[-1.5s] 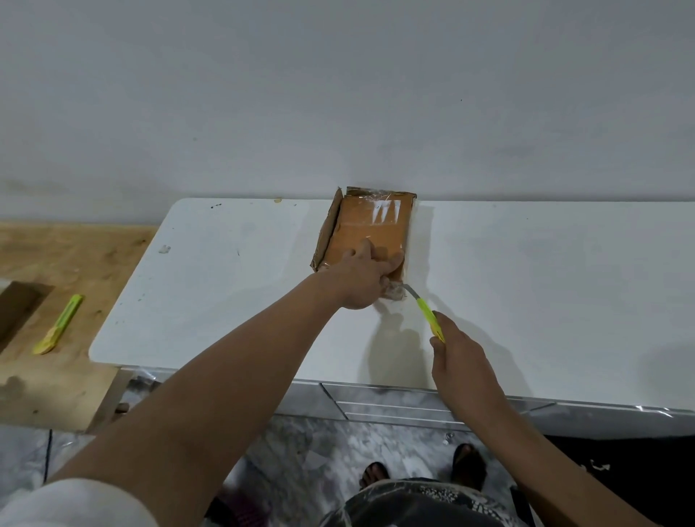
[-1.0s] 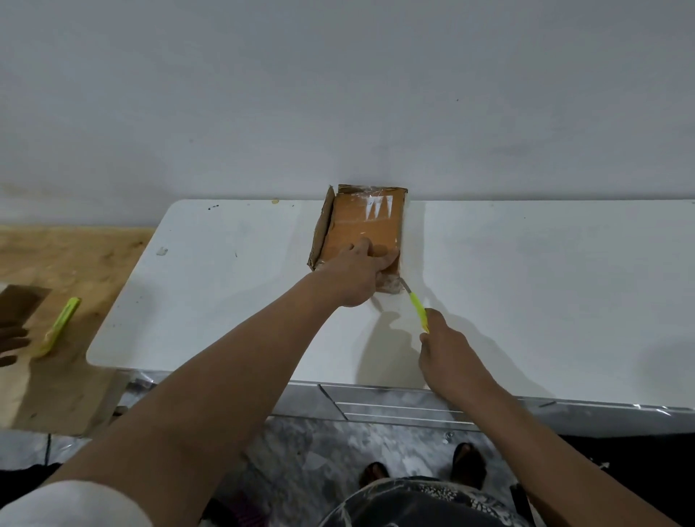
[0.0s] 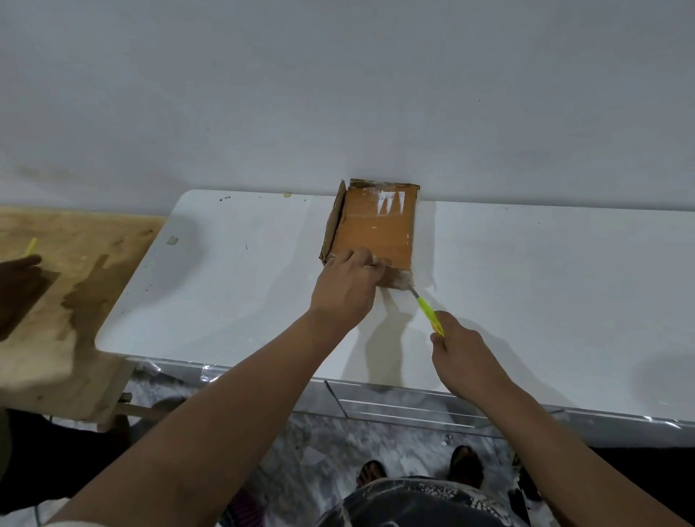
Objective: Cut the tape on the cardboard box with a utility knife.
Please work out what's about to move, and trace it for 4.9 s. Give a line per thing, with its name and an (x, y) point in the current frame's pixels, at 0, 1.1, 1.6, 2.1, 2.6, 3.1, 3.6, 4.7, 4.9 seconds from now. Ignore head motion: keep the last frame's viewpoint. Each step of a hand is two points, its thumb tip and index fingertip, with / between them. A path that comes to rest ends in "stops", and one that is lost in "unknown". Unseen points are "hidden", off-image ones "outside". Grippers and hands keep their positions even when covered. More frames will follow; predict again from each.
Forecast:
yellow-green utility knife: (431, 316) (437, 300) (435, 300) (440, 300) (444, 293) (447, 295) (442, 303) stops
left hand: (363, 277)/(380, 262) (353, 284)/(376, 264) (354, 286)/(377, 261) (361, 291)/(378, 264) (361, 294)/(377, 266) (376, 286)/(384, 264) (377, 296)/(388, 264) stops
right hand: (438, 334)/(432, 322) (440, 316)/(433, 301) (441, 318)/(433, 302) (446, 315)/(436, 299) (455, 306)/(439, 306) (457, 310)/(442, 310) (451, 318)/(443, 314) (456, 315)/(440, 302) (458, 314)/(440, 310)

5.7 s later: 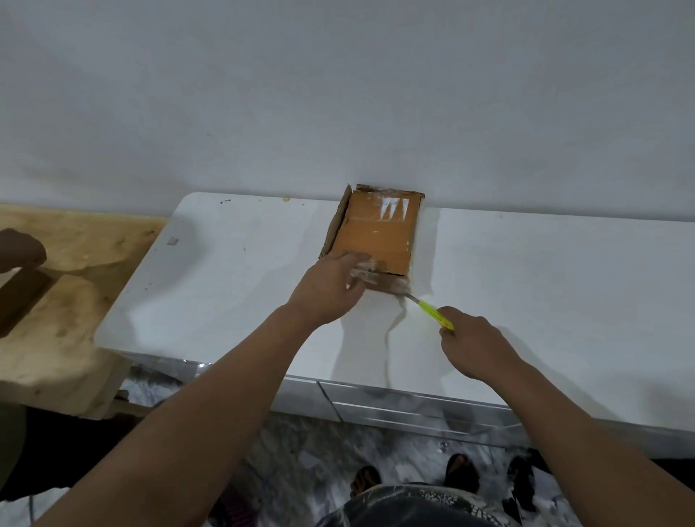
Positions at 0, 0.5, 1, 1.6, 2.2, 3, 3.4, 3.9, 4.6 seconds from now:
brown cardboard box: (375, 237) (380, 240) (403, 250) (414, 253) (415, 260) (413, 275) (415, 274) (413, 277) (408, 303)
yellow-green utility knife: (437, 316) (473, 309) (447, 292) (453, 296) (434, 295) (473, 270) (459, 253) (468, 267) (467, 229)
left hand: (359, 280)/(366, 258) (341, 266)/(344, 275) (373, 272)/(371, 278) (376, 275)/(374, 276) (374, 274)/(373, 284) (368, 270)/(365, 271) (397, 232)/(394, 222) (404, 232)/(400, 206) (407, 257)/(405, 222)
right hand: (450, 325)/(438, 320) (482, 319)/(464, 307) (454, 296)/(436, 279) (459, 297)/(440, 278) (449, 300)/(423, 294) (481, 280)/(464, 273) (462, 263)/(453, 247) (469, 273)/(460, 258) (477, 238)/(463, 232)

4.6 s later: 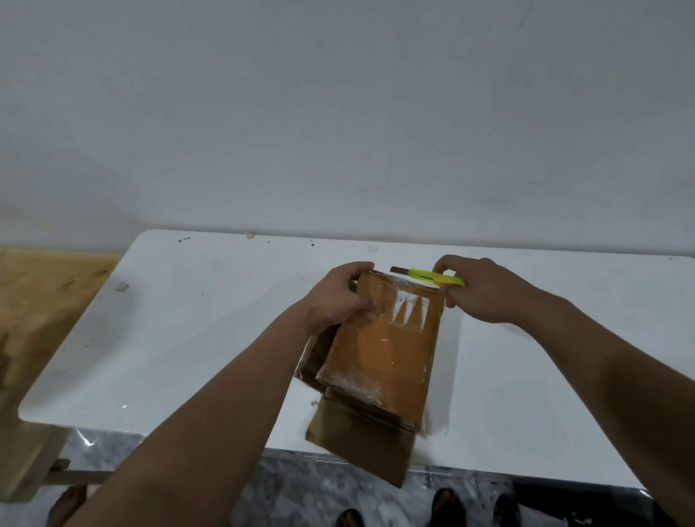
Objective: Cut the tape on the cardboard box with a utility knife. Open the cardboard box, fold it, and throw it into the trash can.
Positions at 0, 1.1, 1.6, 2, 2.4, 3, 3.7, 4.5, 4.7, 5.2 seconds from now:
brown cardboard box: (378, 356) (374, 358) (373, 359) (367, 359) (370, 359) (373, 359) (370, 363) (369, 363) (368, 363) (363, 353)
yellow-green utility knife: (437, 278) (427, 274) (433, 278) (464, 297) (485, 295) (484, 302) (501, 315) (503, 325) (502, 325) (498, 332)
left hand: (375, 306)/(373, 266) (374, 311)/(377, 277) (369, 311)/(376, 279) (364, 311)/(368, 277) (376, 312)/(364, 273) (372, 308)/(362, 273) (368, 312)/(367, 287) (367, 312)/(359, 279) (367, 313)/(366, 277) (346, 303)/(344, 282)
right hand: (447, 288)/(433, 280) (437, 278)/(422, 271) (447, 284)/(432, 277) (480, 305)/(470, 309) (483, 277)/(469, 293) (483, 302)/(471, 301) (500, 323)/(486, 304) (507, 328)/(507, 313) (507, 335)/(507, 324) (389, 362)/(422, 322)

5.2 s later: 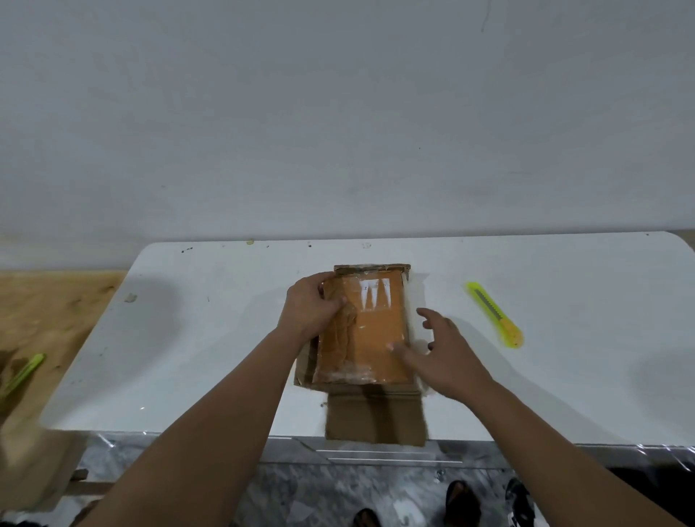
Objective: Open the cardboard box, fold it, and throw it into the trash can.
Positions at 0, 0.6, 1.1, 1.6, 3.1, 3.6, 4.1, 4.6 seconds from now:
brown cardboard box: (364, 340) (363, 349) (379, 340) (376, 315) (375, 308) stops
left hand: (344, 295)/(341, 276) (331, 329)/(317, 306) (361, 348)/(359, 299) (374, 323)/(360, 285) (379, 310)/(372, 282) (379, 310)/(383, 284) stops
right hand: (387, 343)/(416, 307) (402, 332)/(382, 306) (410, 300)/(397, 273) (397, 338)/(395, 309) (390, 322)/(393, 296) (448, 327)/(460, 303) (418, 298)/(409, 284) (402, 292)/(417, 271)

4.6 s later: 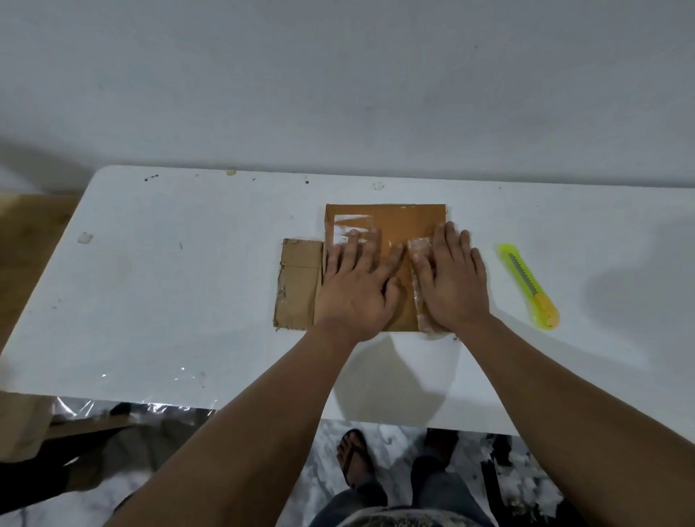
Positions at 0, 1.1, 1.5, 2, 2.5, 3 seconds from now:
brown cardboard box: (383, 268) (384, 269) (387, 268) (416, 255) outside outside
left hand: (394, 274)/(397, 240) (327, 268)/(330, 265) (343, 275)/(327, 269) (380, 269)/(351, 238) (694, 354)/(665, 282) outside
right hand: (422, 254)/(441, 226) (418, 256)/(436, 231) (417, 255)/(452, 232) (447, 243)/(477, 233) outside outside

